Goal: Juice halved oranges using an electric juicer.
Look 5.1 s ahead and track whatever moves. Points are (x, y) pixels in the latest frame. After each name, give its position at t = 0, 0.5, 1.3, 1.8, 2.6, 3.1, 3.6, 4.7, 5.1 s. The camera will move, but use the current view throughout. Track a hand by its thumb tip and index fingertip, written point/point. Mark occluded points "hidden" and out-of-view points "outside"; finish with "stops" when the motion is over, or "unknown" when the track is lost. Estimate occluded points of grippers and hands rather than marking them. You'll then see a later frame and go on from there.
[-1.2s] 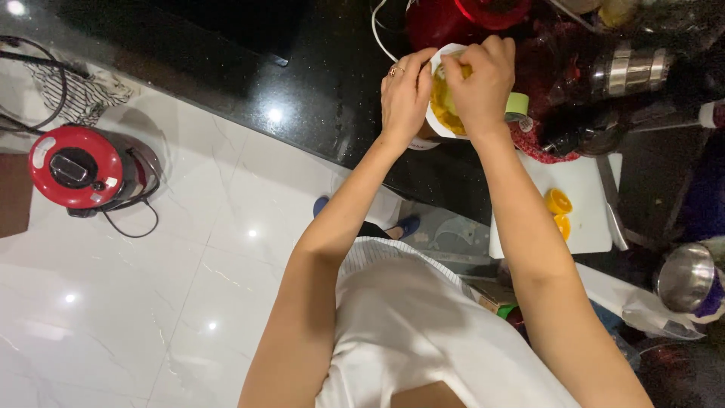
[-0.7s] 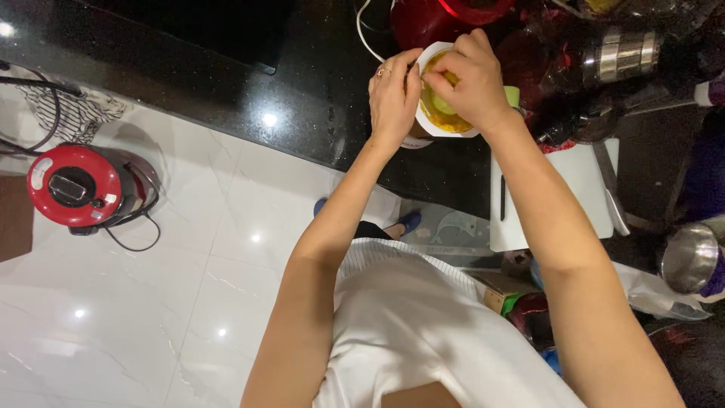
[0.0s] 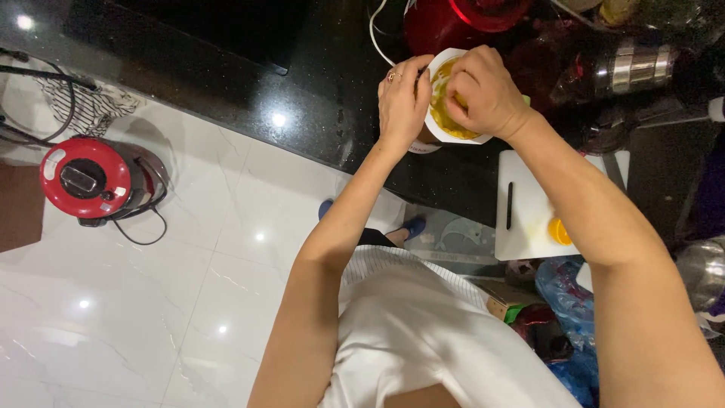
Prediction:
right hand: (447, 97)/(454, 88) (443, 102)/(452, 95) (439, 103)/(452, 93) (444, 92)/(456, 85) (459, 97)/(453, 73) (449, 70)/(461, 65) (462, 64)/(457, 58) (440, 85)/(459, 88) (443, 87)/(462, 88)

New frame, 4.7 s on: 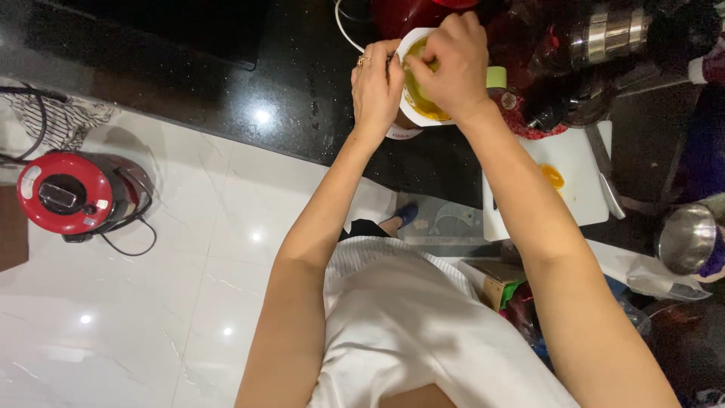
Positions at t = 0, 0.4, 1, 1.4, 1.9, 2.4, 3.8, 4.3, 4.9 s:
squeezed orange half: (432, 68) (431, 69) (428, 72) (427, 76) (427, 79) (428, 82) (424, 84) stops
left hand: (397, 58)/(398, 47) (397, 60)/(397, 47) (393, 65)/(395, 52) (388, 63)/(391, 51) (386, 64)/(388, 52) (385, 67)/(387, 53) (384, 67)/(386, 58) (381, 66)/(383, 56) (376, 63)/(378, 52)
right hand: (413, 61)/(431, 61) (416, 63)/(435, 61) (411, 69)/(423, 63) (419, 63)/(412, 60) (412, 67)/(406, 67) (415, 70)/(408, 61) (408, 74)/(408, 73) (407, 68)/(404, 68) (411, 54)/(417, 57)

